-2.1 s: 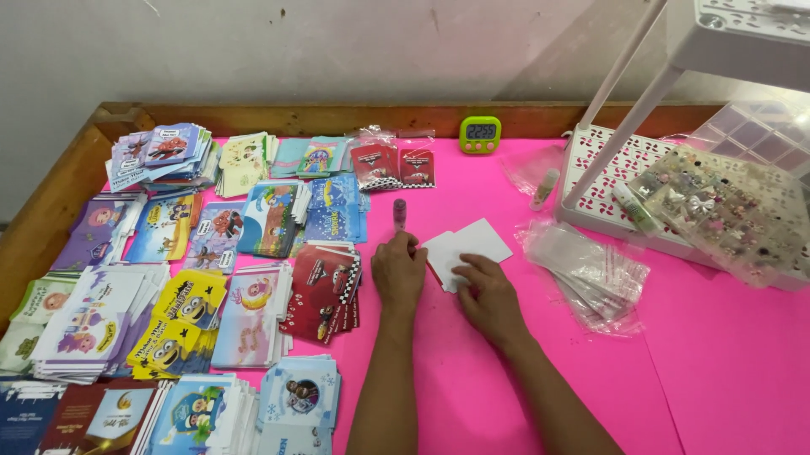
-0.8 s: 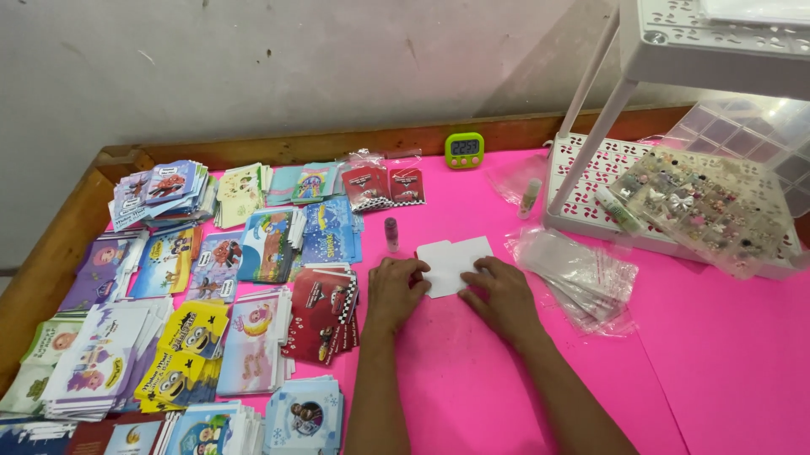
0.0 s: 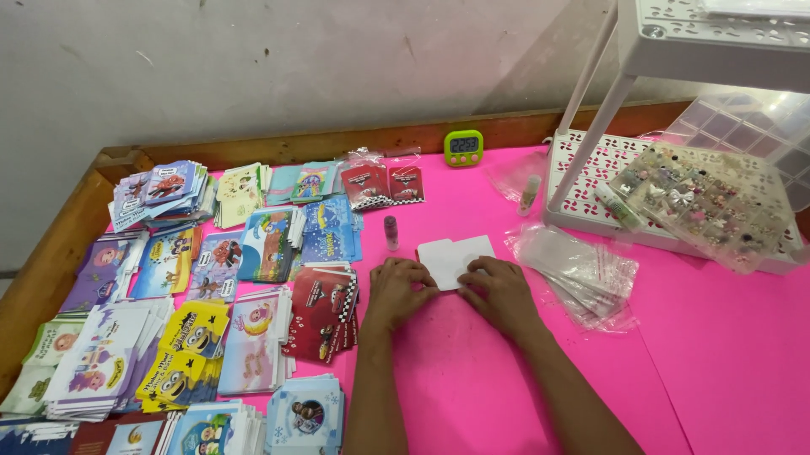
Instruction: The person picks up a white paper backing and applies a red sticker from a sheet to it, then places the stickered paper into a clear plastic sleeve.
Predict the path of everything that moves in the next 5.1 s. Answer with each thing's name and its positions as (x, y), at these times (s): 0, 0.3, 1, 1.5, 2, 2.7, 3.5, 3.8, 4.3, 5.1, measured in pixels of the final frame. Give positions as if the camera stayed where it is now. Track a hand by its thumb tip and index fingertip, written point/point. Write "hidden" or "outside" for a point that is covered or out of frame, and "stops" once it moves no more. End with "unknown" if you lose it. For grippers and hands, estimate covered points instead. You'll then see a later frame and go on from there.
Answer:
left hand: (437, 291)/(436, 289) (430, 287)/(431, 288) (428, 286)/(430, 287) (427, 287)/(430, 288) (427, 287)/(430, 277) (447, 284)/(433, 269) (437, 288)/(430, 268) (418, 279)/(418, 268) (425, 285)/(424, 277) (423, 274)/(423, 272)
right hand: (461, 290)/(461, 282) (460, 286)/(461, 286) (463, 279)/(467, 282) (462, 278)/(469, 283) (461, 278)/(468, 283) (464, 280)/(468, 284) (463, 279)/(469, 279) (462, 278)/(469, 279) (463, 278)/(469, 279) (422, 316)/(428, 290)

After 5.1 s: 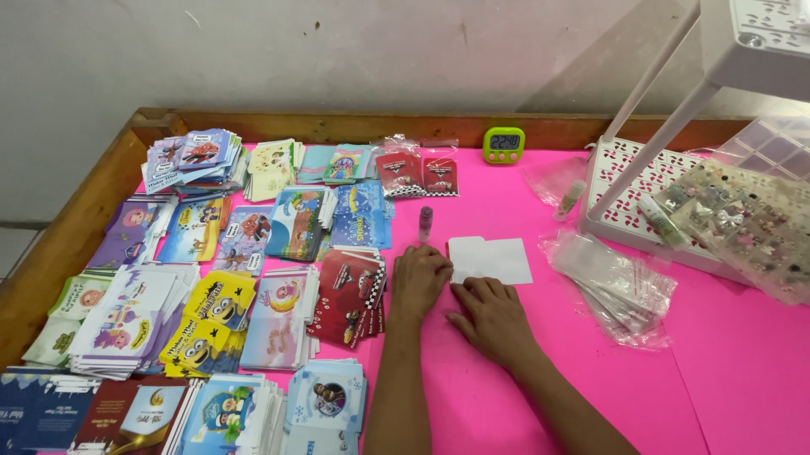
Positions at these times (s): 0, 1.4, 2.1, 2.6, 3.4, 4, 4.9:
left hand: (450, 271)/(450, 269) (450, 271)/(448, 251) (453, 276)/(449, 251) (463, 282)/(450, 251) (464, 279)/(453, 249) (482, 279)/(488, 277) (476, 284)/(489, 284)
right hand: (447, 314)/(454, 287) (440, 318)/(457, 286) (441, 321)/(456, 288) (454, 322)/(467, 285) (485, 302)/(520, 277) (483, 302)/(517, 275) (500, 297)/(534, 257)

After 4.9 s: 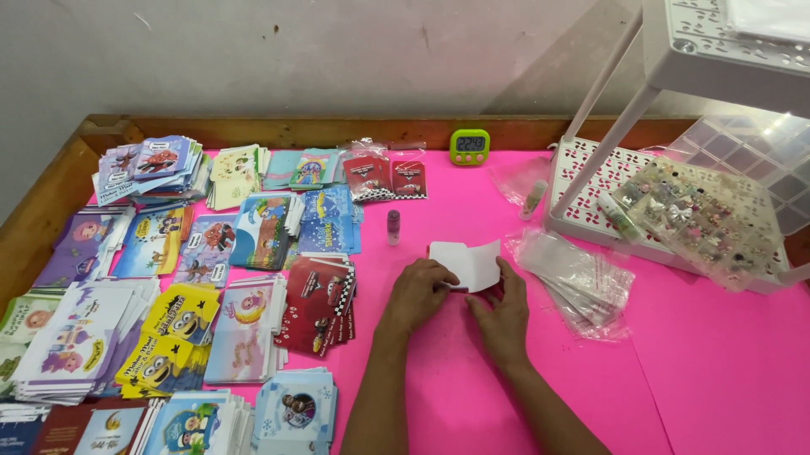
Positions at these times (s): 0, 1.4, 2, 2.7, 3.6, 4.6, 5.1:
red Cars-print paper envelope with white inside: (466, 265) (445, 267) stops
left hand: (444, 286)/(456, 286) (418, 274)/(427, 250) (423, 269)/(418, 250) (422, 265)/(420, 250) (423, 267)/(424, 254) stops
right hand: (467, 298)/(498, 257) (463, 300)/(450, 274) (461, 305)/(456, 268) (462, 300)/(447, 269) (463, 299)/(446, 271) (455, 311)/(443, 270) (467, 300)/(456, 266)

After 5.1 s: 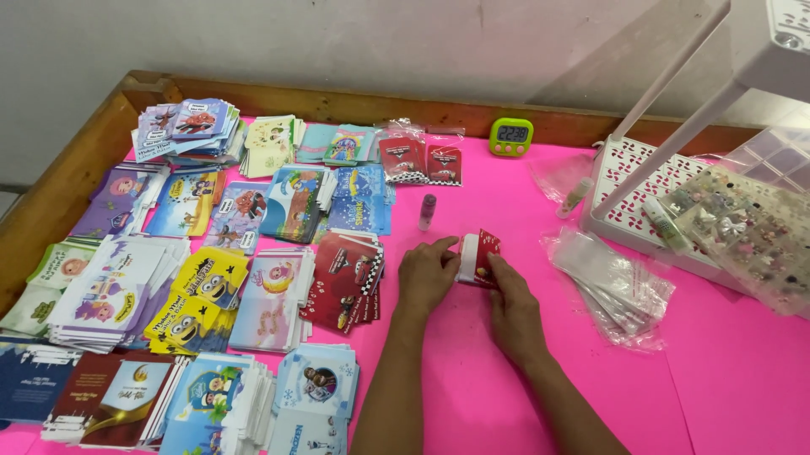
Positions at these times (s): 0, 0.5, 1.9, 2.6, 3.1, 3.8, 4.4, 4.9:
right hand: (496, 294)/(489, 258) (488, 291)/(485, 271) (481, 290)/(476, 269) (479, 290)/(470, 275) (478, 290)/(473, 265) (492, 278)/(482, 269) (495, 274)/(487, 265) (493, 277)/(489, 264)

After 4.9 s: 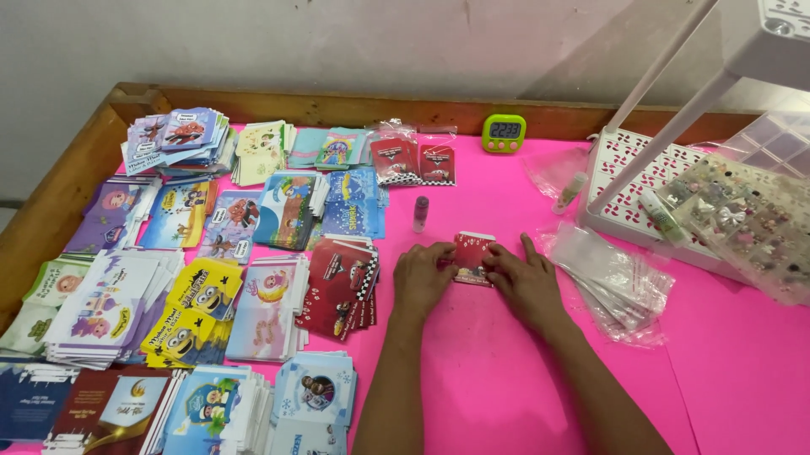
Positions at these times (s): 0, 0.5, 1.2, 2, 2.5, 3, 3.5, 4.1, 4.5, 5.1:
left hand: (454, 271)/(452, 250) (454, 271)/(452, 251) (451, 271)/(454, 236) (450, 258)/(462, 240) (452, 268)/(466, 249) (450, 269)/(461, 247) (452, 270)/(463, 249) (451, 269)/(463, 248) (463, 273)/(472, 273) (500, 271)/(478, 274)
right hand: (490, 274)/(486, 262) (495, 267)/(489, 257) (489, 282)/(485, 255) (491, 272)/(487, 260) (488, 276)/(488, 257) (484, 277)/(488, 252) (490, 270)/(488, 254) (489, 273)/(494, 246) (494, 271)/(495, 254) (501, 261)/(490, 249)

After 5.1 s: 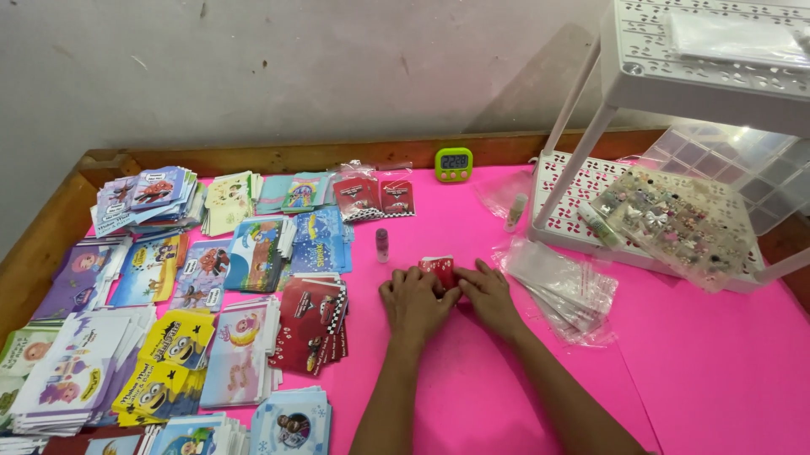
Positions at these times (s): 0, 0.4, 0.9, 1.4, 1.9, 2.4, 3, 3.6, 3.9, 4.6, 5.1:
red Cars-print paper envelope with white inside: (438, 273) (433, 271) (446, 261) (456, 255) (443, 269) (445, 279) (457, 277) (455, 260) (465, 250) stops
left hand: (457, 291)/(439, 296) (451, 287)/(440, 294) (444, 278)/(437, 286) (437, 276)/(439, 274) (431, 269)/(431, 272) (428, 267)/(431, 278) (435, 272)/(439, 279) (434, 273)/(439, 271) (434, 286)/(438, 263) (447, 279)/(441, 261) (451, 285)/(442, 257)
right hand: (462, 281)/(452, 271) (459, 283)/(449, 261) (472, 272)/(476, 244) (471, 274)/(475, 251) (462, 284)/(461, 267) (459, 281)/(451, 270) (474, 269)/(466, 276) (473, 270)/(468, 262) (481, 266)/(481, 254) (473, 271)/(473, 260) (471, 272)/(471, 261)

